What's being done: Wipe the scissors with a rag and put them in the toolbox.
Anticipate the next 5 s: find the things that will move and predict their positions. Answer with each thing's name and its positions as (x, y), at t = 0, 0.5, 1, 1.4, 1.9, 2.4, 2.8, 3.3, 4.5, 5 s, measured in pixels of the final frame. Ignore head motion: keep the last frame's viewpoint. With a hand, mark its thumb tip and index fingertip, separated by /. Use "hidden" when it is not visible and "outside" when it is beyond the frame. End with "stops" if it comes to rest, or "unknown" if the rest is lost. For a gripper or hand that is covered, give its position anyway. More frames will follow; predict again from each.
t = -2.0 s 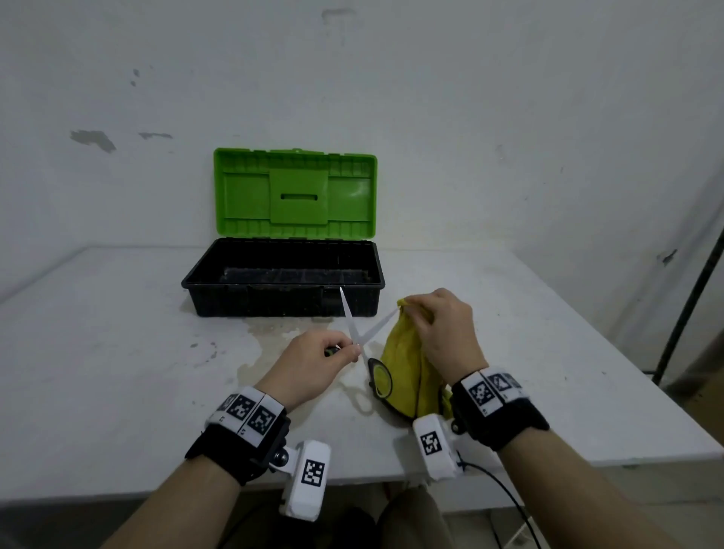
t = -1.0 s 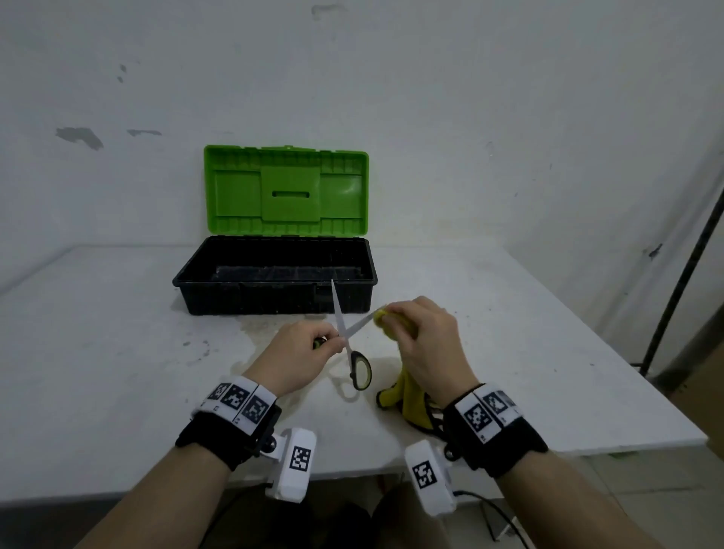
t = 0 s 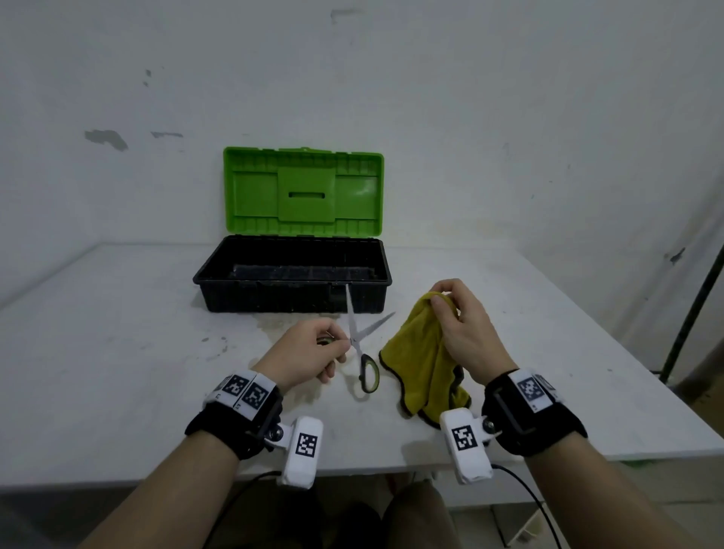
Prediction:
scissors with black and green handles: (356, 341) (352, 327) (359, 323) (356, 333) (355, 346) (357, 343) (360, 350) (357, 347) (350, 332) (354, 333)
yellow and grey rag: (423, 362) (419, 367) (398, 372) (398, 369) (392, 381) (391, 367) (393, 369) (390, 366) (380, 401) (379, 400)
left hand: (347, 342)/(346, 347) (344, 331)/(344, 328) (353, 314)/(357, 321) (355, 337)/(353, 329) (359, 337)/(365, 333) (355, 338)/(360, 336) (361, 344)/(367, 342) (358, 340)/(364, 338) (345, 322)/(358, 318) (346, 326)/(358, 320)
right hand: (437, 292)/(430, 297) (405, 313)/(396, 303) (375, 322)/(373, 315) (383, 317)/(378, 302) (373, 331)/(370, 323) (387, 314)/(385, 310) (396, 311)/(395, 311) (395, 309)/(392, 309) (360, 357)/(351, 353) (360, 352)/(352, 349)

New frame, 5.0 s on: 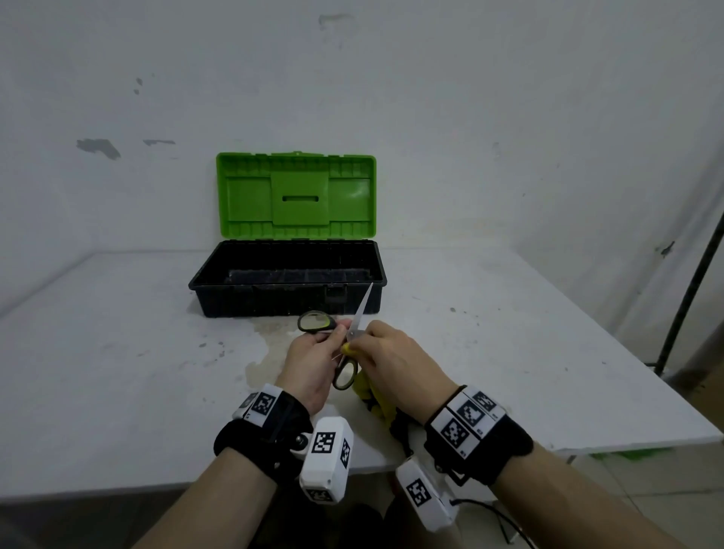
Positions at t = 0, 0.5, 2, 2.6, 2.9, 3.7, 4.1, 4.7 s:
scissors with black and green handles: (351, 334) (356, 337) (347, 344) (352, 335) (355, 333) (348, 335) (350, 341) (363, 347)
yellow and grey rag: (377, 398) (382, 390) (382, 398) (390, 391) (389, 389) (414, 377) (424, 383) (401, 392)
left hand: (343, 327)/(354, 321) (351, 333)/(357, 328) (364, 358)/(369, 350) (349, 344)/(350, 330) (349, 334)/(356, 329) (349, 338)/(333, 324) (346, 343)/(348, 353) (361, 348)/(360, 358)
right hand: (357, 352)/(348, 349) (363, 339)/(360, 343) (357, 343)/(351, 343) (378, 334)/(373, 336) (374, 336)/(365, 335) (403, 319)/(403, 315) (394, 334)/(398, 328) (379, 334)/(375, 334)

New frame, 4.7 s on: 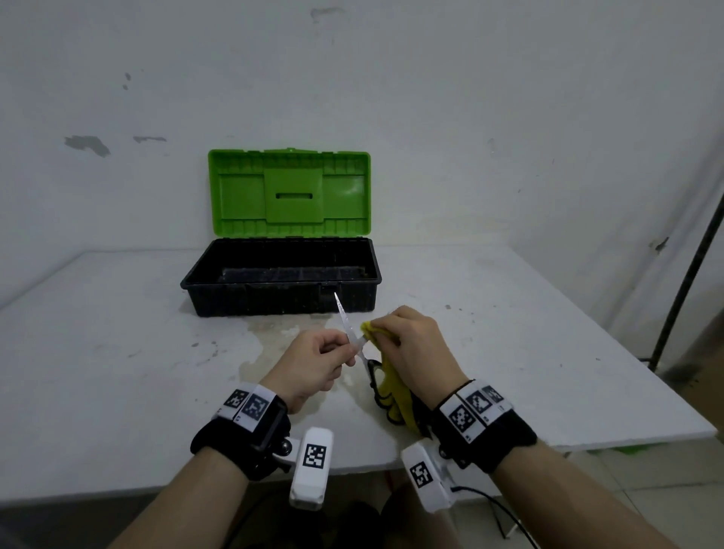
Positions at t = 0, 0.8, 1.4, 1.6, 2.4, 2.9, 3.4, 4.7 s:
scissors with black and green handles: (356, 345) (355, 344) (357, 352) (352, 351) (350, 364) (346, 360) (350, 362) (338, 342)
yellow and grey rag: (395, 391) (398, 389) (389, 393) (399, 377) (394, 394) (382, 387) (384, 386) (377, 402)
left hand: (355, 347)/(354, 356) (350, 345)/(351, 355) (355, 350)/(354, 358) (350, 351)/(348, 361) (343, 360)/(349, 367) (343, 361)/(344, 367) (345, 361)/(348, 369) (338, 341)/(346, 346)
right hand: (372, 332)/(369, 333) (374, 331)/(369, 329) (371, 337)/(367, 342) (393, 319)/(391, 329) (354, 354)/(350, 349) (358, 333)/(350, 331) (364, 331)/(356, 330) (354, 361)/(346, 363)

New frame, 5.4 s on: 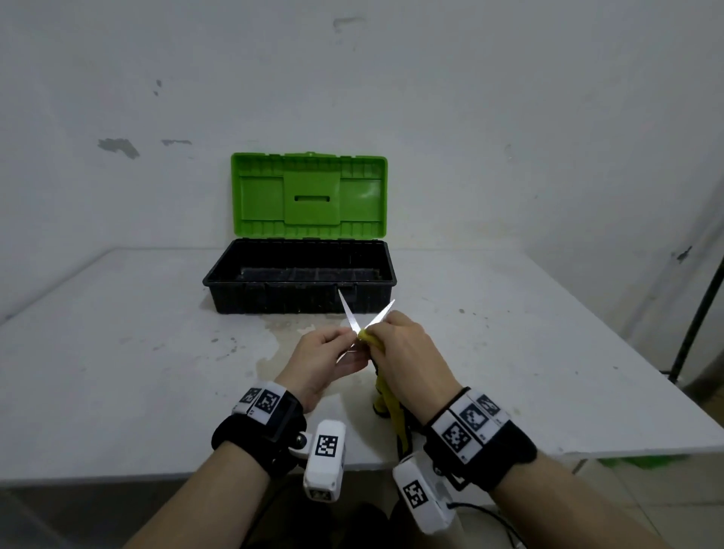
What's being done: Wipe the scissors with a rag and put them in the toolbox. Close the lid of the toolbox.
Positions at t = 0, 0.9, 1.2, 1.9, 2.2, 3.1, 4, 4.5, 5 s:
scissors with black and green handles: (360, 333) (362, 332) (362, 332) (347, 317) (355, 317) (347, 279) (303, 240) (256, 281) hidden
yellow and grey rag: (390, 402) (392, 407) (394, 419) (443, 342) (431, 346) (439, 333) stops
left hand: (355, 334)/(366, 341) (356, 332)/(372, 336) (353, 327)/(368, 332) (337, 314)/(353, 318) (346, 312)/(360, 319) (331, 309)/(333, 302) (263, 249)/(267, 247) (217, 261)/(232, 264) (215, 262)/(228, 254)
right hand: (374, 344)/(364, 344) (374, 347)/(366, 347) (368, 354)/(357, 355) (438, 273)/(433, 279) (411, 308)/(411, 301) (363, 303)/(361, 307) (294, 252)/(310, 268) (246, 275)/(268, 271) (237, 284)/(251, 281)

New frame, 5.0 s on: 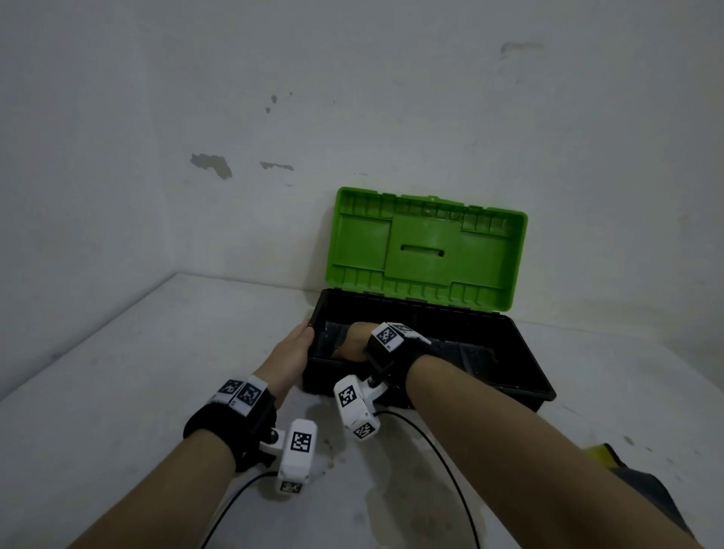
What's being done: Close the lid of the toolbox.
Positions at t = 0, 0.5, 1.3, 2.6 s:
green toolbox lid: (425, 249) (425, 249) (426, 250) (427, 331)
left hand: (311, 326)/(327, 315) (321, 304)/(328, 314) (344, 213)/(329, 214) (311, 349)/(308, 329)
right hand: (330, 355)/(343, 348) (468, 324)/(471, 334) (519, 242)/(513, 254) (524, 380)/(531, 350)

